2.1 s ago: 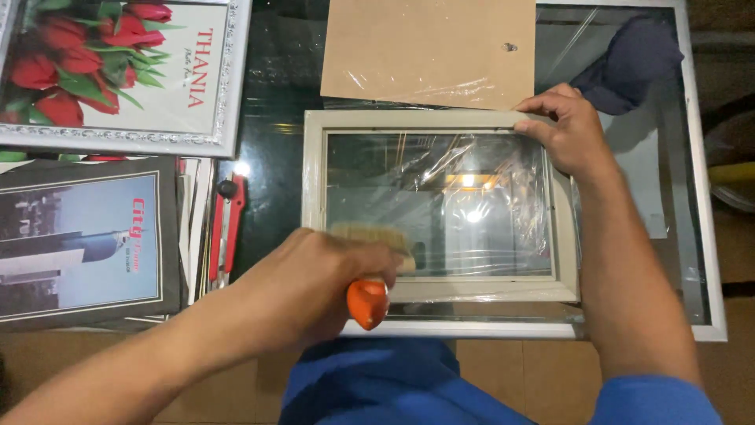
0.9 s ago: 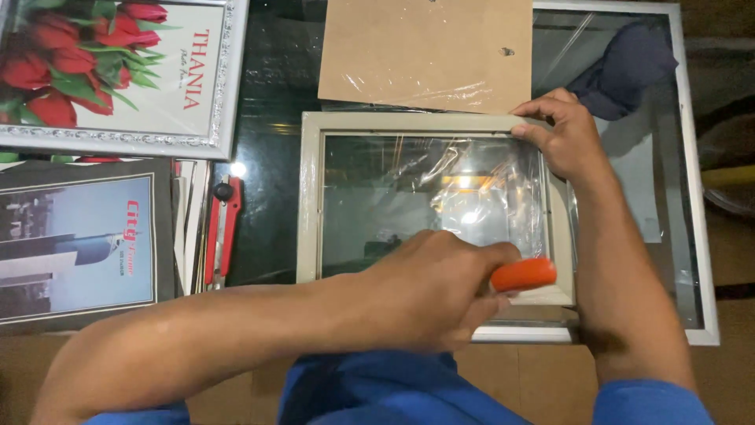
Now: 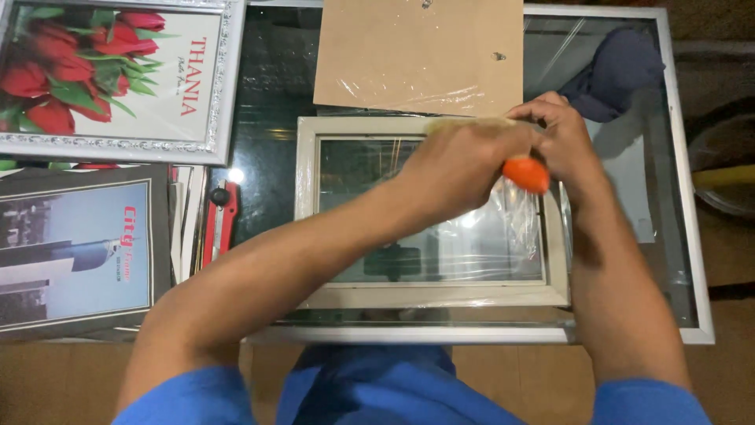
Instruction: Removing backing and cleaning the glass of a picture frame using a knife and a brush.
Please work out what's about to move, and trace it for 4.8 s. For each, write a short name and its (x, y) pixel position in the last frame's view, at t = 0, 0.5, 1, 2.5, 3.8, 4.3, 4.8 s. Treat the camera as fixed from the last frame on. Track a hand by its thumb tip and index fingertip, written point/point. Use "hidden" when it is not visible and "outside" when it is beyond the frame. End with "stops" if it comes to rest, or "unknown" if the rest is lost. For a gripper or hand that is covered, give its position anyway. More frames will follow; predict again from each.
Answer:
paintbrush with orange-tipped handle: (507, 156) (529, 145) (595, 192) (533, 228) (431, 155) (432, 167) (443, 185)
left hand: (500, 170)/(516, 164) (521, 160)/(554, 151) (575, 194)/(595, 186) (519, 235)/(544, 227) (414, 188)/(446, 156) (411, 195)/(438, 175) (435, 201)/(456, 190)
right hand: (516, 134)/(512, 119) (523, 137)/(512, 120) (565, 93)/(527, 99) (518, 135)/(517, 119) stops

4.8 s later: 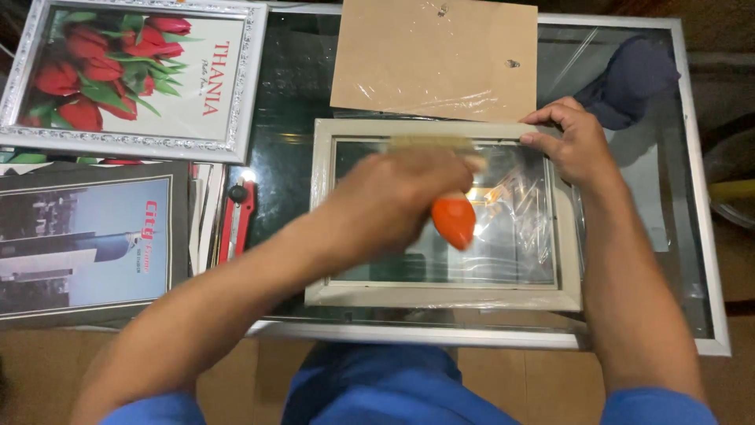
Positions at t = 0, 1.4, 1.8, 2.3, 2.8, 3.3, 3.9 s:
paintbrush with orange-tipped handle: (446, 187) (391, 288) (373, 209) (368, 140) (417, 157) (452, 193) (494, 158)
left hand: (437, 202)/(458, 191) (379, 302)/(392, 295) (357, 237)/(387, 211) (369, 170)/(387, 155) (398, 179)/(424, 152) (451, 217)/(469, 199) (481, 179)/(496, 163)

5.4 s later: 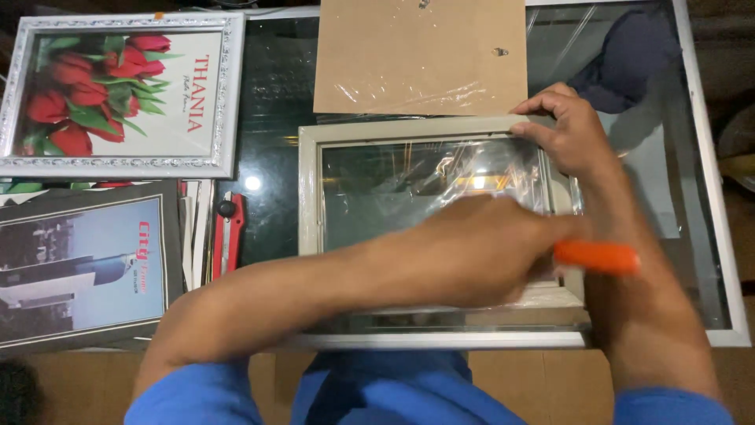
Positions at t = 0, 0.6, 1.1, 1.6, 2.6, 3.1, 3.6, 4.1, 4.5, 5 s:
paintbrush with orange-tipped handle: (572, 253) (579, 226) (443, 127) (410, 151) (511, 190) (279, 171) (448, 221) (440, 210) (360, 231) (464, 224)
left hand: (549, 252)/(582, 238) (579, 249)/(584, 224) (444, 125)/(444, 110) (416, 151)/(416, 139) (508, 194)/(511, 179) (297, 173)/(292, 160) (441, 224)/(444, 212) (443, 219)/(436, 205) (359, 231)/(361, 219) (462, 221)/(470, 208)
right hand: (523, 122)/(519, 114) (610, 74)/(555, 71) (532, 116)/(532, 102) (555, 92)/(528, 110) (524, 128)/(526, 108) (525, 126)/(526, 112) (533, 110)/(527, 113) (521, 133)/(526, 114) stops

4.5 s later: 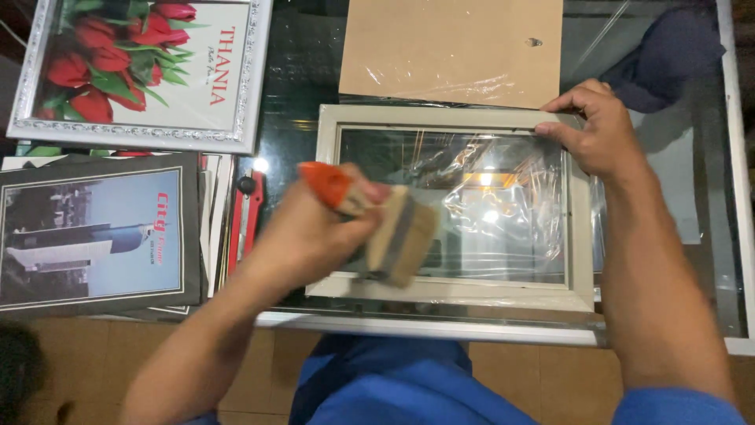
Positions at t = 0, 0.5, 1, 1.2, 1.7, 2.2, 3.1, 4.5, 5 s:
paintbrush with orange-tipped handle: (375, 220) (480, 220) (259, 211) (300, 201) (488, 205) (333, 199) (380, 233) (371, 214) (404, 239)
left hand: (375, 219)/(377, 207) (478, 216)/(487, 204) (266, 207)/(266, 200) (303, 199)/(308, 187) (481, 197)/(489, 185) (341, 195)/(336, 185) (376, 226)/(367, 214) (363, 211)/(359, 206) (395, 240)/(392, 228)
right hand: (540, 133)/(549, 113) (543, 133)/(550, 116) (542, 132)/(549, 115) (541, 133)/(550, 114) (544, 128)/(552, 111) (538, 134)/(546, 116) (537, 135)/(547, 118) (533, 149)/(539, 130) (537, 147)/(540, 127)

